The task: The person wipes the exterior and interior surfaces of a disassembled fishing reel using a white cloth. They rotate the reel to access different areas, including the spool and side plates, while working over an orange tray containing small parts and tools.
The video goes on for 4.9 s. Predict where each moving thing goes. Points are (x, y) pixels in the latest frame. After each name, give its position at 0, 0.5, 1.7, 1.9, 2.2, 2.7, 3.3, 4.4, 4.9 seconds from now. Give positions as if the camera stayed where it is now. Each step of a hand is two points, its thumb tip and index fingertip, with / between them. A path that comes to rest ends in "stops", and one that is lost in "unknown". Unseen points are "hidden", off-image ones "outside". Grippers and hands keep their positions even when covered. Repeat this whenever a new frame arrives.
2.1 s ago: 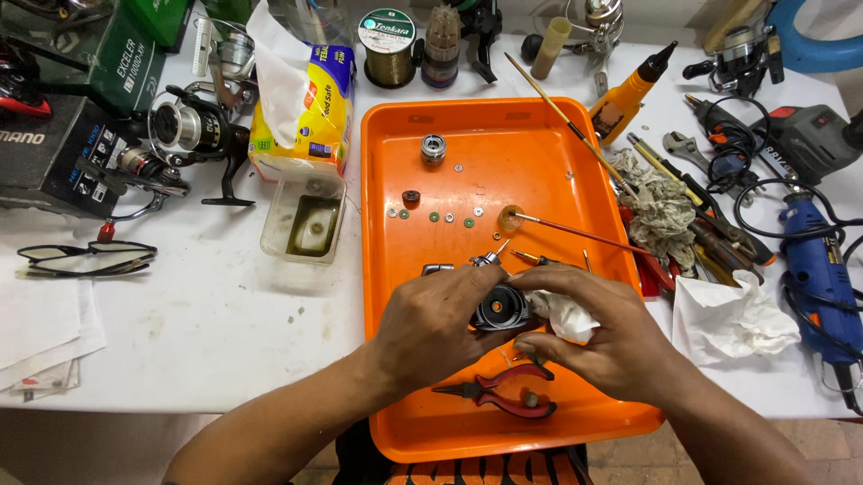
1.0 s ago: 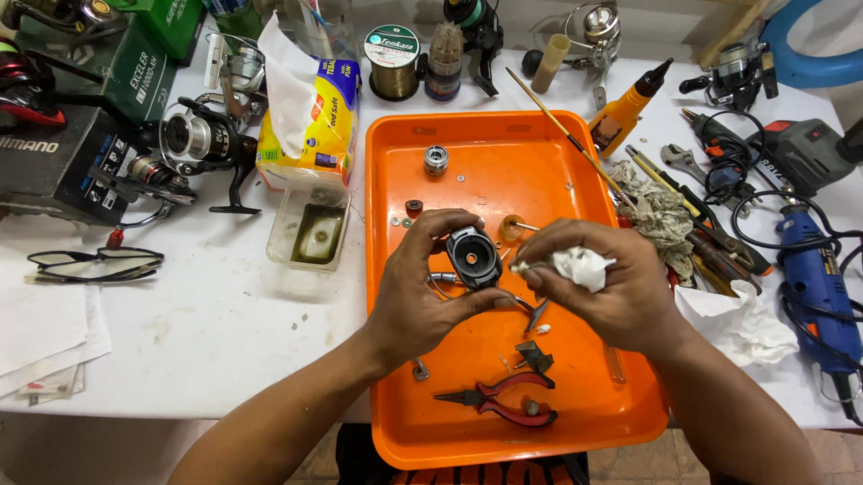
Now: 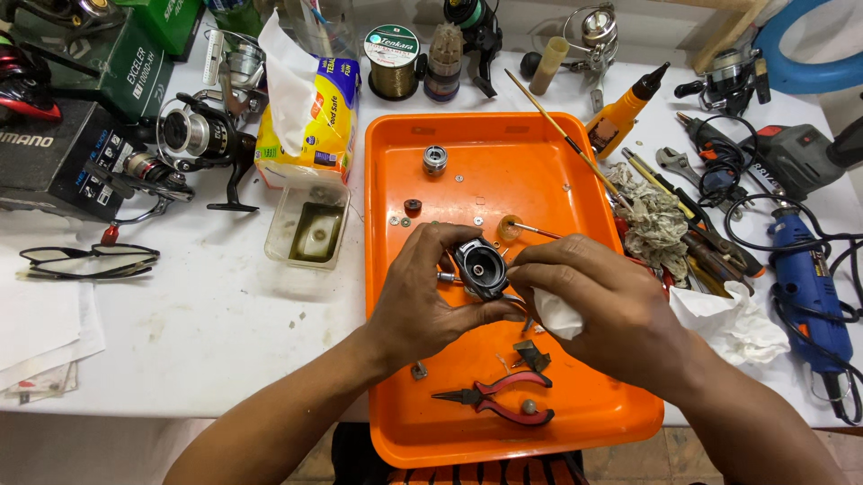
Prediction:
black fishing reel rotor with wire bail: (480, 268) (481, 270) (482, 279) (485, 285) (479, 280) (481, 284) (483, 299) (497, 316) (507, 337)
crumpled white wiping cloth: (557, 313) (568, 293) (564, 281) (558, 293) (552, 294) (557, 304) (562, 308) (571, 356) (568, 368)
left hand: (515, 316)/(479, 242) (515, 321)/(479, 240) (518, 321)/(477, 247) (521, 321)/(483, 254) (513, 309)/(474, 249) (514, 314)/(476, 253) (516, 320)/(478, 268) (508, 376)/(509, 286) (513, 379)/(528, 323)
right hand: (515, 302)/(511, 274) (513, 289)/(514, 270) (514, 289)/(518, 274) (513, 292)/(517, 285) (509, 285)/(513, 278) (512, 294)/(519, 284) (509, 300)/(531, 306) (549, 360)/(531, 332) (547, 384)/(541, 369)

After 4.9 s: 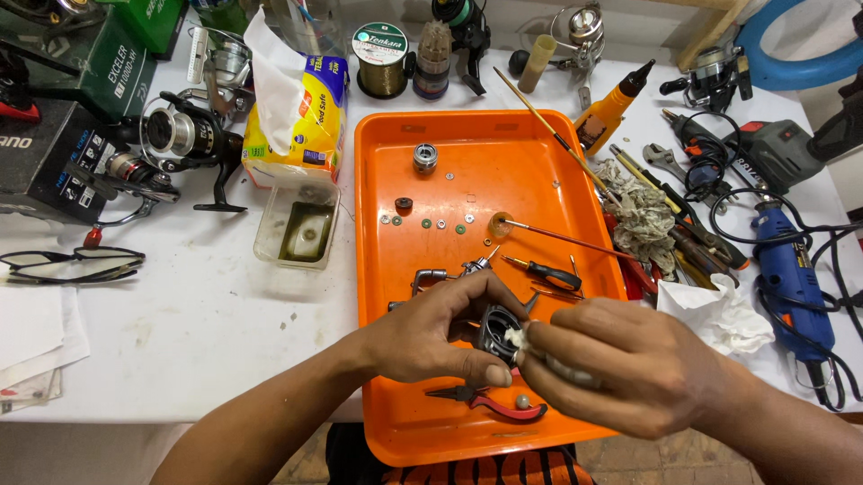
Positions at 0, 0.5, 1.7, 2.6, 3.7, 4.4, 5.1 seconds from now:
crumpled white wiping cloth: (560, 362) (579, 376) (565, 368) (576, 372) (557, 360) (570, 380) (590, 379)
left hand: (506, 376)/(520, 319) (510, 374)/(522, 313) (496, 365)/(516, 322) (508, 361)/(518, 316) (503, 366)/(515, 321) (499, 380)/(516, 315) (501, 399)/(516, 317)
right hand: (540, 379)/(534, 365) (556, 361)/(524, 354) (541, 369)/(523, 349) (539, 360)/(527, 347) (542, 369)/(530, 350) (548, 383)/(530, 357) (553, 366)/(547, 342)

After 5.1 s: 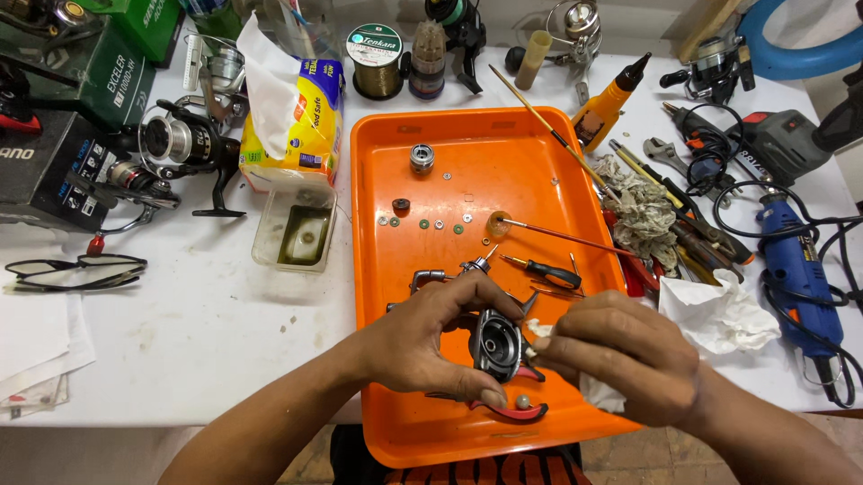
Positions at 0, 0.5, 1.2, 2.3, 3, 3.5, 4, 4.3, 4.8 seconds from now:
black fishing reel rotor with wire bail: (496, 345) (495, 335) (496, 342) (498, 343) (496, 336) (494, 338) (496, 339) (490, 326) (492, 320)
crumpled white wiping cloth: (588, 379) (581, 400) (587, 399) (591, 390) (583, 371) (596, 369) (585, 375) (603, 374) (591, 331)
left hand: (499, 399)/(514, 316) (501, 393)/(512, 308) (498, 397)/(512, 310) (502, 403)/(514, 316) (502, 392)/(512, 311) (501, 396)/(510, 312) (506, 400)/(511, 312) (498, 387)/(502, 297) (518, 375)/(497, 288)
right hand: (550, 365)/(545, 341) (528, 368)/(525, 345) (529, 375)/(528, 345) (529, 380)/(520, 365) (538, 358)/(525, 348) (546, 356)/(537, 348) (538, 361)/(522, 349) (547, 361)/(538, 349) (534, 335)/(535, 329)

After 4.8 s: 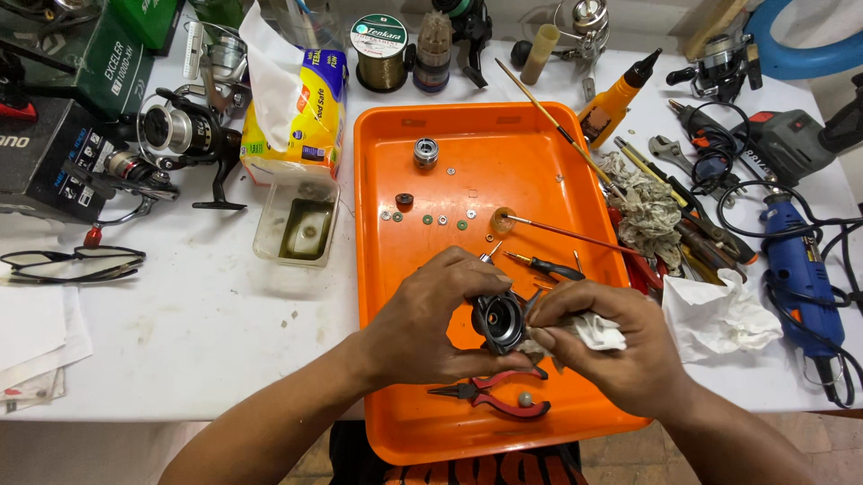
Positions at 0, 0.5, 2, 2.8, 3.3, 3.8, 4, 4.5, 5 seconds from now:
black fishing reel rotor with wire bail: (499, 319) (499, 322) (449, 265) (394, 213) (388, 217) (393, 223) (399, 228) (440, 244) (480, 227)
crumpled white wiping cloth: (597, 331) (575, 322) (591, 277) (642, 184) (640, 212) (637, 213) (627, 211) (582, 200) (580, 195)
left hand: (524, 375)/(504, 287) (532, 355)/(502, 296) (490, 315)/(448, 224) (318, 178)/(429, 195) (299, 190)/(421, 199) (304, 191)/(428, 203) (318, 200)/(433, 209) (381, 185)/(454, 216) (451, 259)/(485, 196)
right hand: (539, 334)/(541, 328) (528, 315)/(532, 320) (543, 279)/(545, 283) (710, 164)/(656, 155) (592, 270)/(654, 176) (596, 262)/(650, 180) (601, 221)/(634, 194) (596, 177)/(589, 164) (557, 204)/(557, 186)

